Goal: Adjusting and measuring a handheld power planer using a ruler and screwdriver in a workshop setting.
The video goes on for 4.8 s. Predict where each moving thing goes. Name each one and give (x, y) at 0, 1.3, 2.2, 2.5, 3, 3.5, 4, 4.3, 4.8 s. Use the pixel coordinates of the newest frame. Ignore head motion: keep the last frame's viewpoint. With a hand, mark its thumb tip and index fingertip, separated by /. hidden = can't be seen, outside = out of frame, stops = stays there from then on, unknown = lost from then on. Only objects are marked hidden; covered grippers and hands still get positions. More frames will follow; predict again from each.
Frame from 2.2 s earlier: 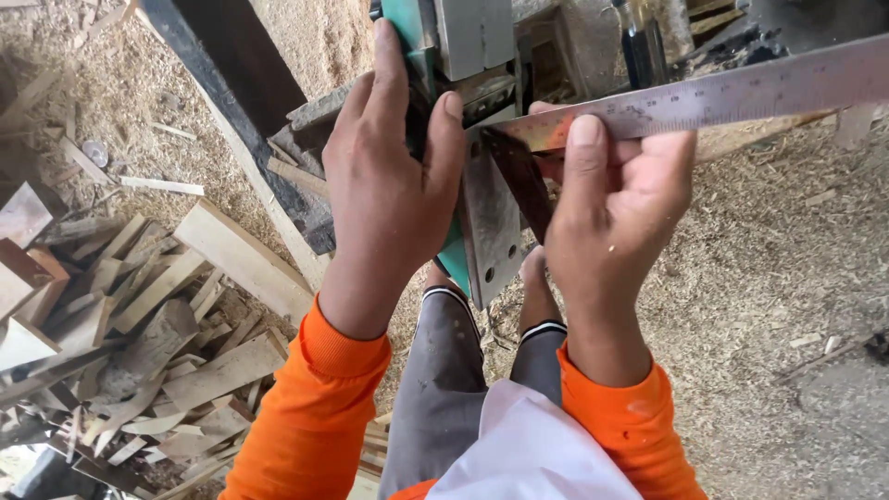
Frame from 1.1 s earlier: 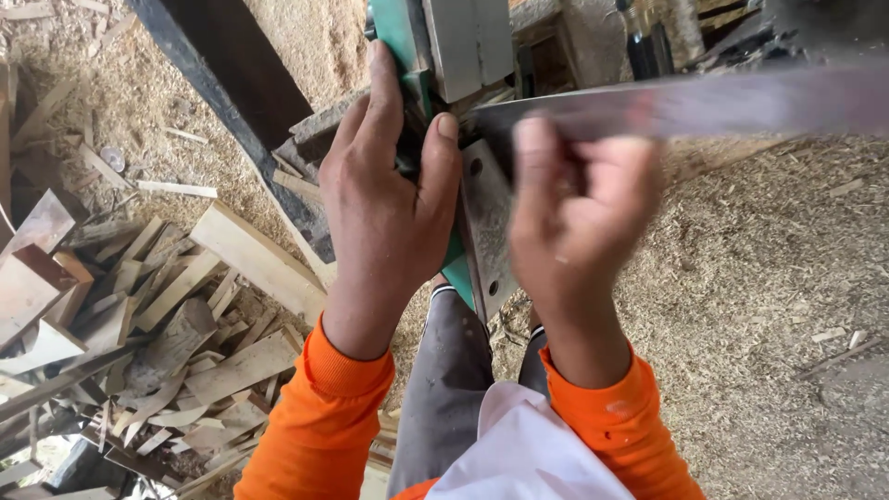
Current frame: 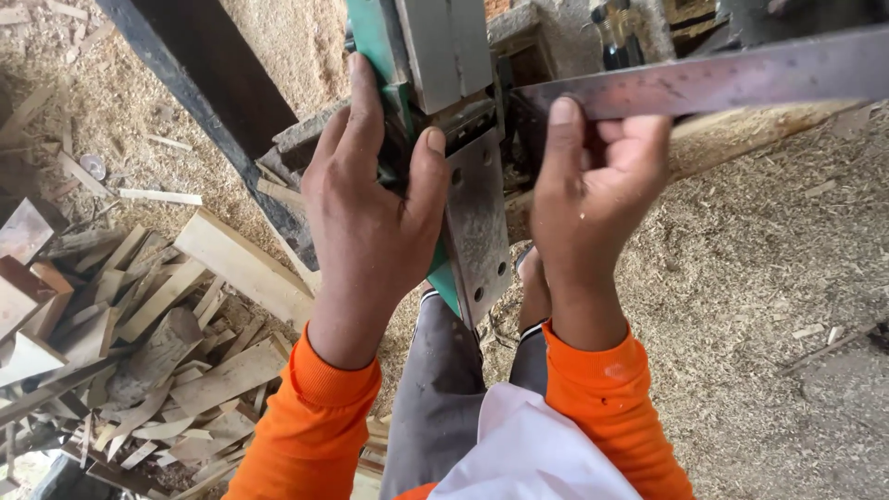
green handheld power planer: (456, 150) (451, 158) (431, 166) (407, 162) (396, 159) (399, 159) (372, 180) (425, 169) (421, 168)
steel try-square ruler with black handle: (702, 83) (690, 129) (543, 138) (461, 157) (460, 175) (461, 171) (463, 161) (471, 152) (489, 132)
left hand: (423, 138)/(353, 68) (420, 151)/(353, 71) (397, 149)/(343, 87) (396, 152)/(339, 86) (395, 146)/(332, 91) (392, 146)/(331, 91) (262, 117)/(260, 80) outside/(368, 25) (387, 7)/(406, 57)
right hand: (565, 103)/(584, 113) (538, 141)/(565, 162) (500, 266)/(601, 143) (480, 334)/(496, 230) (478, 345)/(496, 238) (480, 342)/(496, 230) (476, 326)/(496, 200) (471, 325)/(497, 193) (476, 327)/(509, 198)

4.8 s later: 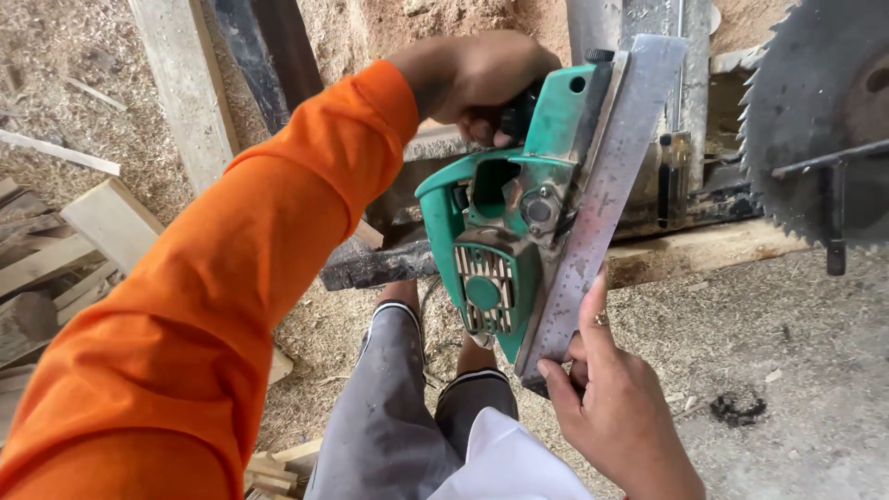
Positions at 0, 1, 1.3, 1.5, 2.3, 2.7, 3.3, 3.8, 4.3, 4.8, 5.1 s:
green handheld power planer: (521, 215) (510, 219) (510, 226) (503, 244) (504, 236) (507, 224) (504, 217) (548, 230) (539, 220) (534, 232) (542, 232)
steel try-square ruler with black handle: (601, 208) (586, 205) (592, 221) (591, 229) (581, 229) (597, 220) (589, 216) (585, 216) (590, 234) (579, 226) (582, 224)
left hand: (550, 80)/(549, 124) (551, 40)/(534, 99) (545, 67)/(536, 105) (541, 90)/(539, 140) (543, 70)/(516, 121) (526, 70)/(521, 130) (525, 60)/(539, 65) (583, 200)/(517, 110) (544, 176)/(504, 111) (547, 177)/(513, 118) (540, 185)/(521, 125)
right hand: (541, 369)/(600, 265) (522, 371)/(580, 269) (528, 379)/(583, 281) (525, 380)/(583, 288) (529, 383)/(583, 286) (552, 356)/(605, 262) (545, 358)/(598, 262) (546, 358)/(602, 263) (566, 363)/(618, 260) (552, 364)/(602, 253) (554, 359)/(597, 262)

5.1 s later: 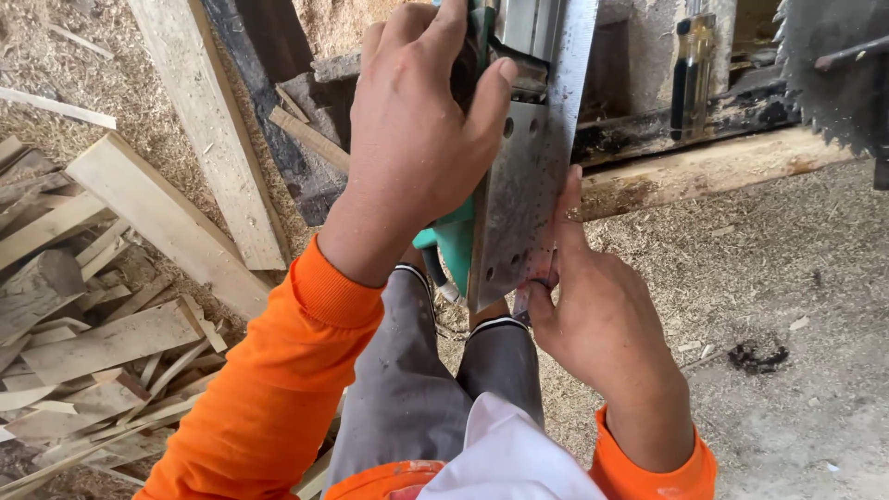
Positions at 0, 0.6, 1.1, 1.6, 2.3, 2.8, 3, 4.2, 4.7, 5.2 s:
steel try-square ruler with black handle: (560, 132) (557, 128) (538, 138) (519, 135) (519, 141) (736, 103) (685, 71) (629, 171) (549, 243) (545, 248)
left hand: (493, 71)/outside (492, 72)/outside (487, 51)/outside (487, 56)/(472, 22) (496, 63)/(475, 50) (503, 72)/(483, 8) (507, 69)/(485, 9) (501, 89)/(470, 2) (486, 75)/(470, 2) (486, 75)/(469, 3)
right hand: (534, 289)/(578, 176) (528, 300)/(578, 177) (509, 307)/(573, 168) (489, 319)/(549, 191) (487, 317)/(545, 187) (661, 111)/(682, 130) (609, 91)/(639, 87) (573, 317)/(626, 230) (552, 378)/(564, 288) (546, 384)/(549, 290)

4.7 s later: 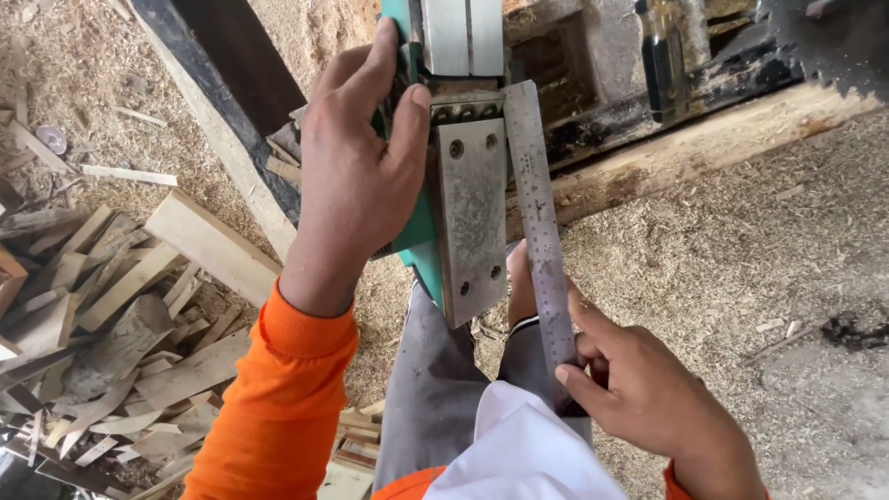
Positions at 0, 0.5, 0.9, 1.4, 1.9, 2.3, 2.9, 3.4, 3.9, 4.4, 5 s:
green handheld power planer: (451, 146) (449, 148) (449, 148) (439, 148) (437, 152) (443, 152) (431, 152) (439, 154) (442, 147) (444, 140) (427, 131)
steel try-square ruler with black handle: (540, 236) (536, 242) (535, 235) (514, 146) (509, 146) (512, 147) (462, 147) (469, 150) (477, 149) (644, 172) (611, 136)
left hand: (414, 94)/(385, 25) (413, 94)/(383, 28) (414, 92)/(384, 25) (427, 93)/(372, 25) (421, 92)/(373, 32) (426, 94)/(385, 41) (413, 89)/(387, 47) (424, 100)/(400, 69) (427, 91)/(405, 78) (404, 106)/(370, 26) (405, 98)/(344, 13)
right hand: (558, 375)/(565, 280) (552, 381)/(549, 284) (543, 379)/(549, 281) (510, 302)/(545, 189) (500, 313)/(535, 203) (503, 318)/(540, 201) (462, 323)/(502, 192) (466, 327)/(507, 203) (469, 332)/(513, 205) (571, 315)/(576, 274) (677, 204)/(699, 144)

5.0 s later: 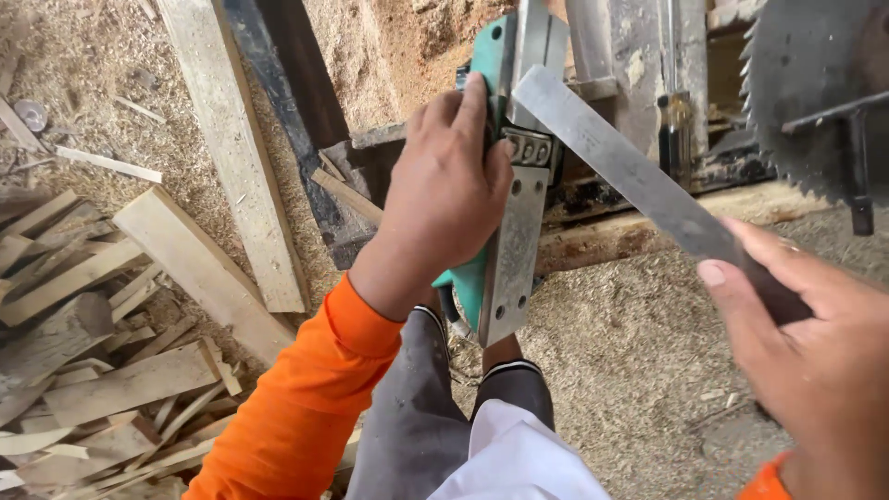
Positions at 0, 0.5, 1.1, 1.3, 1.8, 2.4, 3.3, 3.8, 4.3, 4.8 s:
green handheld power planer: (511, 174) (492, 174) (496, 174) (509, 172) (510, 181) (495, 188) (494, 178) (516, 180) (537, 171) (537, 170)
steel try-square ruler with black handle: (660, 201) (684, 177) (837, 313) (767, 315) (610, 239) (663, 230) (612, 242) (588, 248) (594, 266) (580, 271)
left hand: (502, 145)/(468, 73) (495, 143)/(452, 76) (488, 152)/(453, 83) (487, 151)/(463, 83) (500, 145)/(470, 84) (493, 150)/(457, 82) (496, 158)/(459, 83) (515, 143)/(478, 89) (518, 169)/(514, 130) (517, 168)/(517, 133)
right hand: (707, 258)/(726, 218) (787, 238)/(810, 195) (853, 273)/(808, 277) (763, 318)/(705, 312) (610, 326)/(610, 293) (731, 323)/(726, 255) unknown

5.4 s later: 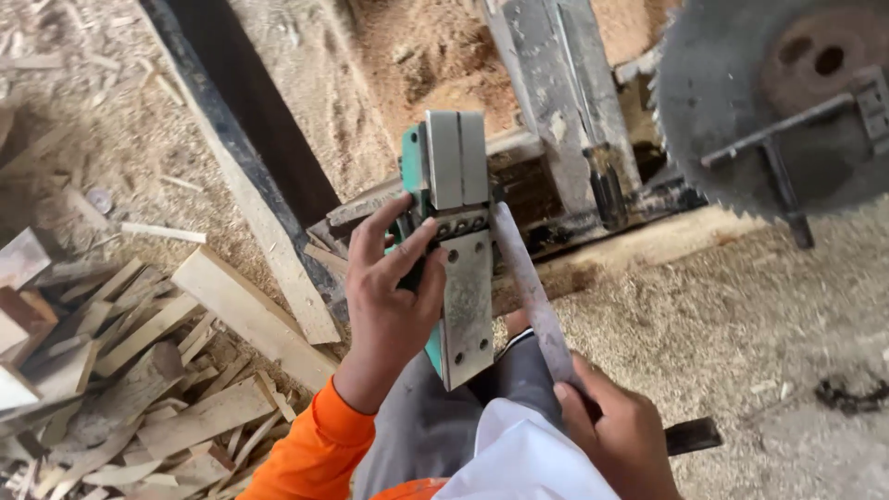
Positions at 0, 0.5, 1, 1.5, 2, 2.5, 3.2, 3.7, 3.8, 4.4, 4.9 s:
left hand: (435, 253)/(430, 220) (443, 254)/(439, 226) (440, 255)/(441, 226) (437, 255)/(437, 226) (438, 250)/(435, 223) (440, 250)/(434, 223) (443, 248)/(437, 223) (444, 247)/(436, 222) (440, 240)/(430, 225) (435, 232)/(429, 229) (436, 251)/(438, 226)
right hand: (557, 385)/(562, 347) (571, 388)/(584, 354) (559, 388)/(573, 351) (574, 383)/(584, 344) (564, 389)/(585, 349) (573, 385)/(590, 346) (570, 394)/(587, 355) (571, 387)/(581, 368) (561, 380)/(573, 386) (562, 361)/(561, 357) (561, 357)/(565, 355)

